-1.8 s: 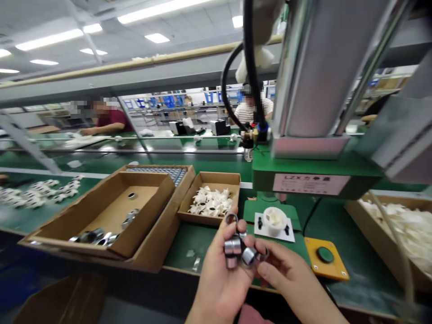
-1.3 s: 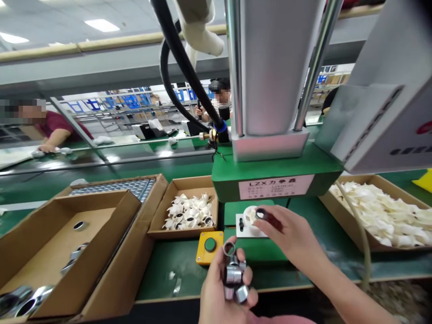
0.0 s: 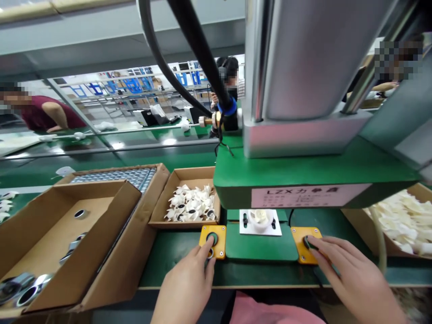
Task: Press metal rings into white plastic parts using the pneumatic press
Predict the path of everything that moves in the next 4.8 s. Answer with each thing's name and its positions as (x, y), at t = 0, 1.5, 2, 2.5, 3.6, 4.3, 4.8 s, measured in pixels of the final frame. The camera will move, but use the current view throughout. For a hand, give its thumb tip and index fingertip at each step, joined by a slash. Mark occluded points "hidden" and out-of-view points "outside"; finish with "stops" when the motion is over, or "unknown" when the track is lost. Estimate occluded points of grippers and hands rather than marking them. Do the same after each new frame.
bunch of shiny metal rings: (210, 253) hidden (260, 234) (271, 223) (205, 256) (208, 254) (221, 280)
right hand: (317, 259)/(310, 242) (267, 214)/(260, 210) (387, 203)/(383, 198) (395, 202)/(403, 193) (289, 224)/(281, 211) (319, 256)/(307, 242) (292, 228)/(287, 208)

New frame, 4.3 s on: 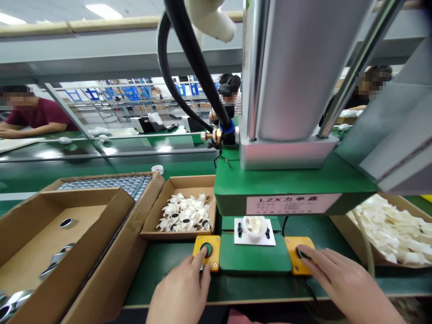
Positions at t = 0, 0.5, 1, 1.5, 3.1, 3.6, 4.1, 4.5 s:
bunch of shiny metal rings: (202, 266) (216, 293) (220, 292) (218, 296) hidden hidden hidden (194, 261)
white plastic part: (254, 224) (254, 224) (243, 230) hidden hidden hidden hidden hidden
white plastic part: hidden hidden hidden hidden hidden (245, 217) (250, 219) (255, 226)
left hand: (204, 263)/(206, 251) (224, 253)/(226, 258) (220, 259)/(226, 249) (216, 260)/(222, 255) unknown
right hand: (312, 267)/(301, 253) (286, 237)/(281, 218) (231, 241)/(228, 222) (219, 221)/(215, 212) (384, 220)/(379, 209) (252, 220)/(253, 215) (257, 227)/(252, 223) (307, 254)/(301, 233)

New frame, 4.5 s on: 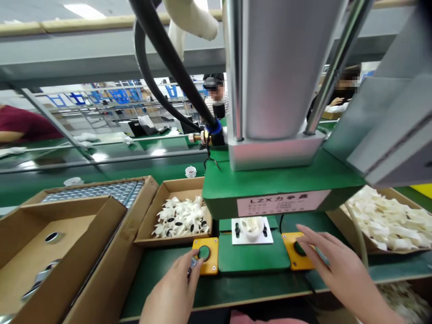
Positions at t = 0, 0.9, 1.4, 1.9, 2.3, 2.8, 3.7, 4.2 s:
bunch of shiny metal rings: (192, 266) (203, 282) (221, 255) (235, 233) (240, 216) (236, 217) (206, 271) (200, 263)
left hand: (200, 260)/(200, 251) (209, 256)/(215, 247) unknown
right hand: (303, 249)/(296, 228) (297, 249)/(290, 228) (249, 225)/(245, 219) (367, 192)/(360, 191) (351, 191)/(355, 188) (359, 199)/(358, 192) (259, 232)/(248, 226) (257, 234)/(246, 231)

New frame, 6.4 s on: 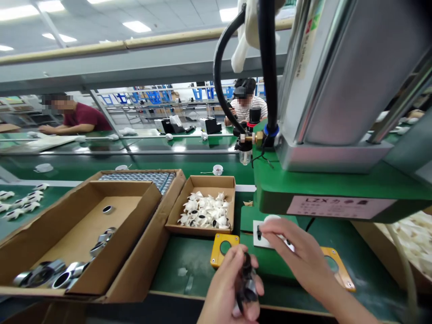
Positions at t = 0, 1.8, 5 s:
bunch of shiny metal rings: (245, 283) (244, 256) (281, 233)
left hand: (240, 246)/(249, 253) (246, 241)/(248, 232) (279, 206)/(281, 212)
right hand: (267, 234)/(261, 229) (318, 236)/(307, 220) (395, 231)/(388, 217)

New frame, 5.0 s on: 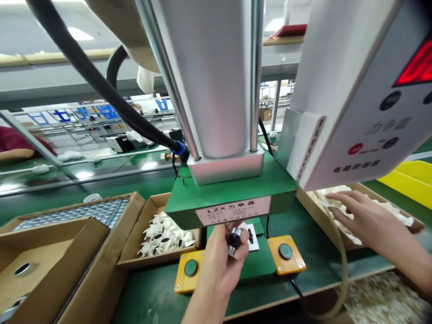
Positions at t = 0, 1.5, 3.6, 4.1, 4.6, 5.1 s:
bunch of shiny metal rings: (234, 241) (186, 295) hidden hidden (210, 297) (197, 304)
white plastic part: hidden hidden (326, 200) (289, 213) (249, 227) (233, 231)
left hand: (231, 214)/(234, 219) (192, 282)/(197, 271) unknown
right hand: (324, 211)/(320, 200) (290, 262)/(282, 248) (337, 203)/(332, 203) unknown

